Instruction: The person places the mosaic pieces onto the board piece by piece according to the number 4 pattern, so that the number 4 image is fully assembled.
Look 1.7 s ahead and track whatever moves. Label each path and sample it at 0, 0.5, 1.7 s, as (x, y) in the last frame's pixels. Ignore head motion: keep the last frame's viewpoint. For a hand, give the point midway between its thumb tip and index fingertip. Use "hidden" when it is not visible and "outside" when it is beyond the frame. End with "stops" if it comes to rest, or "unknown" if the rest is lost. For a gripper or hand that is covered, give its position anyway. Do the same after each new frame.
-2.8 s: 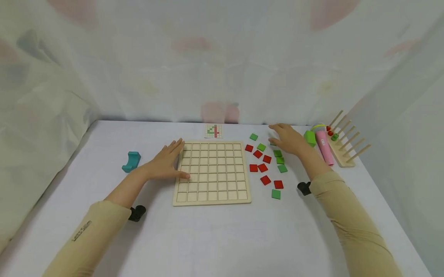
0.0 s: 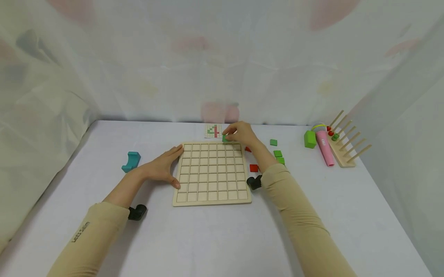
green square tile: (225, 139) (222, 145) (220, 147)
right hand: (220, 136) (216, 141) (215, 145)

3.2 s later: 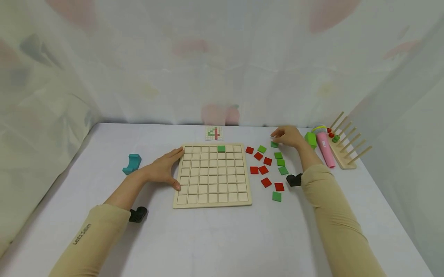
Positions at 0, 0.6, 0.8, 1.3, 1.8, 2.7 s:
green square tile: (274, 145) (274, 144) (274, 144) (274, 143) (274, 143) (251, 139)
right hand: (268, 138) (270, 142) (270, 143) (269, 144) (270, 142) (249, 137)

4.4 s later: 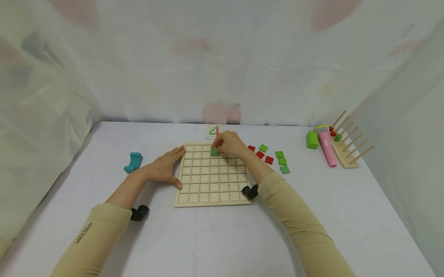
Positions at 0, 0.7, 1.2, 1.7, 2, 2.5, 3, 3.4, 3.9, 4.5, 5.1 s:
right hand: (209, 150) (209, 152) (209, 152) (213, 147) (227, 141) (250, 139) (261, 142) (261, 145) (260, 149) (261, 148) (260, 143)

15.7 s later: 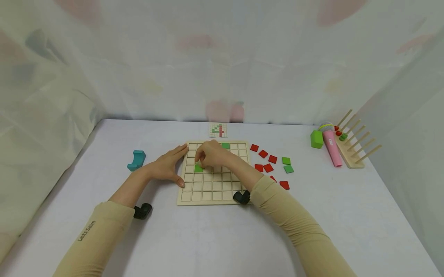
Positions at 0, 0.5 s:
right hand: (193, 164) (206, 150)

